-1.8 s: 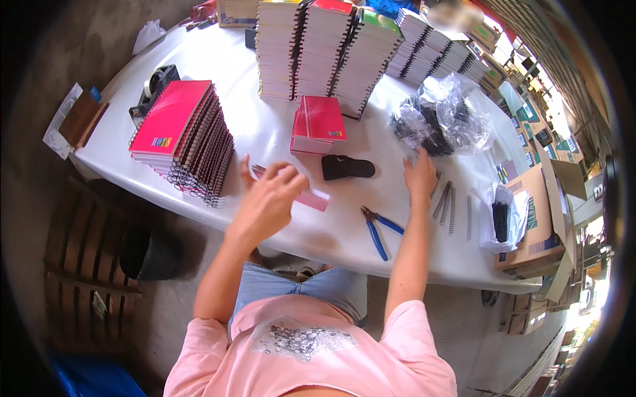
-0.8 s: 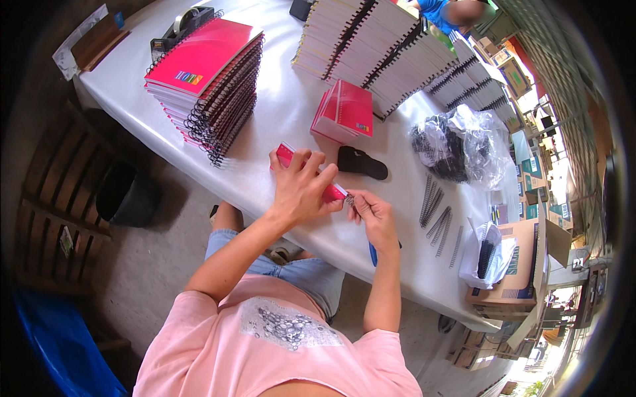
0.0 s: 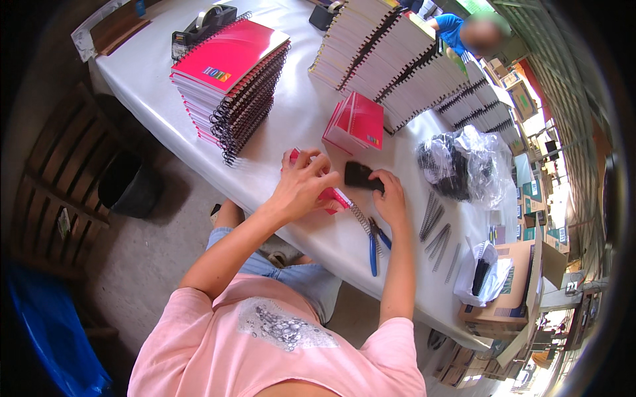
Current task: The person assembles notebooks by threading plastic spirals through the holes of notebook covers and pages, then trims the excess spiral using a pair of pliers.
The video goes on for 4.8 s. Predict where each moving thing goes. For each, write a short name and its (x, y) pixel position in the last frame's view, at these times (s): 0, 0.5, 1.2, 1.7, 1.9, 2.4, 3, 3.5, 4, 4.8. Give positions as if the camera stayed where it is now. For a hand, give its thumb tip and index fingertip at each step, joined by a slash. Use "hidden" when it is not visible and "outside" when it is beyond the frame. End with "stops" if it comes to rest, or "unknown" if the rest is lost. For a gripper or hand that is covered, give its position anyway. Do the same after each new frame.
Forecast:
pink notebook: (319, 183) (318, 181) (331, 190) (330, 191) (329, 191) (332, 185) (327, 181) (335, 174) (343, 183) (232, 61)
black spiral coil: (357, 212) (351, 227) (340, 190) (336, 192) (337, 192) (338, 178) (336, 177) (339, 172) (346, 162) (246, 72)
black rubber pad: (366, 178) (348, 194) (346, 179) (339, 167) (332, 168) (373, 185) stops
blue-handled pliers: (377, 240) (377, 240) (377, 240) (377, 240) (377, 240) (374, 245) (341, 215) (321, 223) (398, 244) (398, 244)
left hand: (338, 207)/(330, 184) (331, 210)/(322, 183) (338, 205)/(316, 152) (335, 205)/(310, 151) (333, 202)/(313, 155) (319, 179)/(310, 173) (320, 190)/(312, 186) (315, 188)/(311, 184) (304, 176)/(299, 154) (190, 77)/(187, 53)
right hand: (373, 185)/(373, 175) (351, 201)/(351, 193) (351, 197)/(345, 184) (355, 182)/(346, 167) (348, 182)/(337, 168) (364, 255)/(386, 238) (330, 227)/(338, 203) (332, 231)/(334, 206) (366, 203)/(385, 178) (217, 20)/outside

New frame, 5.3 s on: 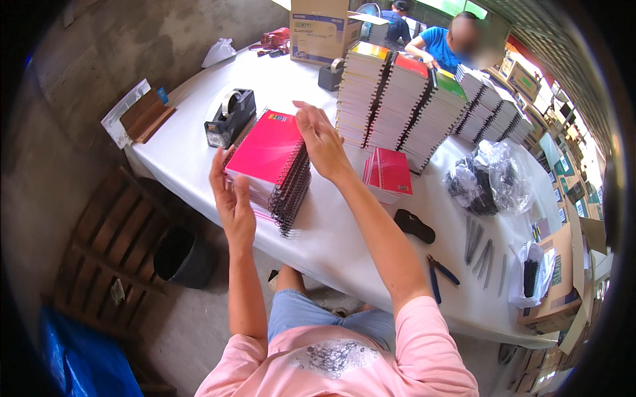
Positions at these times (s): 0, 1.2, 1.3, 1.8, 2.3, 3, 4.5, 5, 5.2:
pink notebook: (394, 172) (348, 242) (349, 243) (359, 246) (356, 245) (356, 243) (362, 248) stops
black spiral coil: hidden hidden hidden (475, 226) (403, 262) (409, 261) (407, 260) (407, 267) (397, 259)
black rubber pad: (414, 225) (414, 225) (414, 225) (414, 225) (414, 225) (414, 225) (409, 224) (414, 244) (403, 237)
left hand: (239, 174)/(220, 150) (377, 260)/(368, 244) (382, 258)/(369, 242) (385, 258)/(372, 245) (383, 257)/(374, 241) (387, 256)/(372, 242) (384, 262)/(366, 245) (383, 263)/(367, 246) (380, 259)/(363, 240)
right hand: (302, 114)/(301, 106) (467, 231)/(470, 226) (472, 233)/(473, 230) (473, 234)/(474, 218) (400, 259)/(395, 249) (400, 257)/(400, 249) (417, 236)/(417, 221) (410, 253)/(406, 245) (405, 247)/(398, 240)

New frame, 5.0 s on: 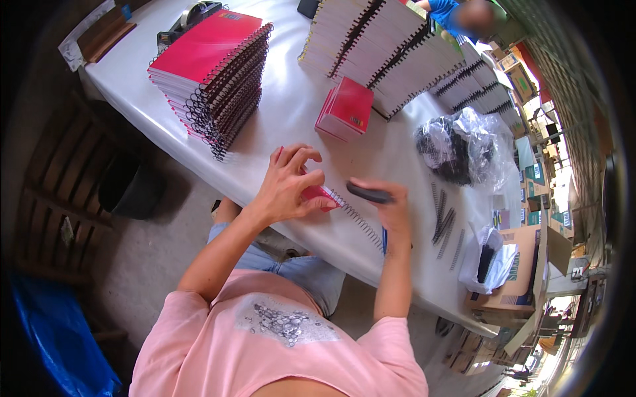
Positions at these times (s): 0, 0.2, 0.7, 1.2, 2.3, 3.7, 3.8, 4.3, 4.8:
pink notebook: (311, 185) (314, 186) (315, 188) (317, 187) (326, 168) (301, 13) (232, 21) (207, 47) (205, 43)
black spiral coil: (358, 217) (347, 206) (342, 203) (335, 200) (337, 165) outside (200, 18) (190, 31) (185, 32)
black rubber pad: (370, 193) (359, 183) (370, 189) (316, 173) (382, 168) stops
blue-handled pliers: (386, 238) (386, 238) (386, 238) (386, 238) (338, 205) hidden hidden (390, 236) (390, 236)
left hand: (331, 208)/(315, 184) (328, 202)/(311, 176) (324, 199)/(299, 151) (322, 203)/(291, 148) (315, 180)/(289, 130) (158, 64)/(130, 44) (160, 61)/(150, 41) (157, 73)/(160, 43) (101, 106)/(106, 74)
right hand: (364, 202)/(360, 192) (359, 195)/(352, 184) (351, 188)/(344, 169) (331, 177)/(317, 161) (329, 217)/(339, 192) (364, 2)/outside outside (263, 16)/(266, 20) (312, 40)/(331, 36)

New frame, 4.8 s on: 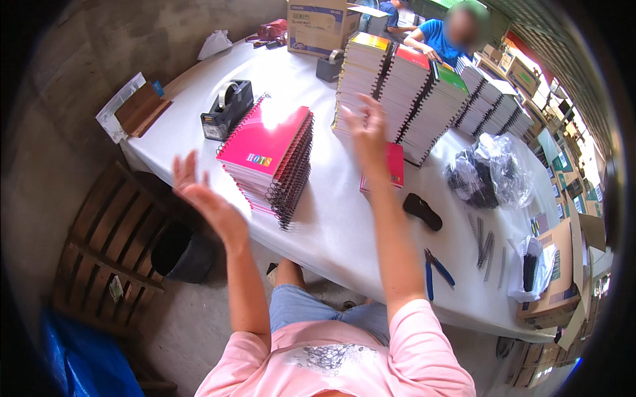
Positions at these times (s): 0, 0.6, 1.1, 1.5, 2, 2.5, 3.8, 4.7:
pink notebook: (392, 165) (393, 192) (377, 235) (375, 235) (372, 232) stops
black spiral coil: hidden hidden (479, 228) (479, 230) (415, 245) (416, 242) (409, 259) (406, 254)
black rubber pad: (422, 211) (422, 211) (422, 211) (422, 211) (422, 211) (422, 211) (423, 213) (396, 239)
left hand: (186, 189)/(178, 158) (362, 195)/(357, 181) (387, 250)/(380, 233) (393, 248)/(380, 232) (393, 247)/(381, 227) (392, 247)/(383, 227) (393, 251)/(376, 226) (388, 244)/(370, 216)
right hand: (348, 113)/(361, 105) (391, 205)/(402, 190) (481, 237)/(484, 230) (476, 238)/(475, 223) (404, 244)/(401, 237) (406, 244)/(405, 235) (433, 226)/(431, 211) (405, 242)/(397, 225)

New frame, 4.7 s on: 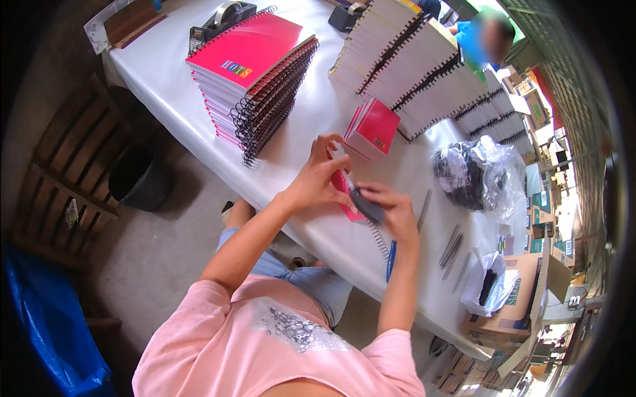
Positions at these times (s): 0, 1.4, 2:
black spiral coil: (373, 225) (347, 173) (362, 195)
black rubber pad: (367, 206) (379, 188) (379, 188)
blue-handled pliers: (392, 257) (392, 257) (379, 248)
left hand: (355, 209)/(343, 173) (335, 173)/(316, 145) (348, 201)/(341, 190)
right hand: (374, 212)/(370, 192) (398, 263)/(416, 245) (370, 255)/(387, 237)

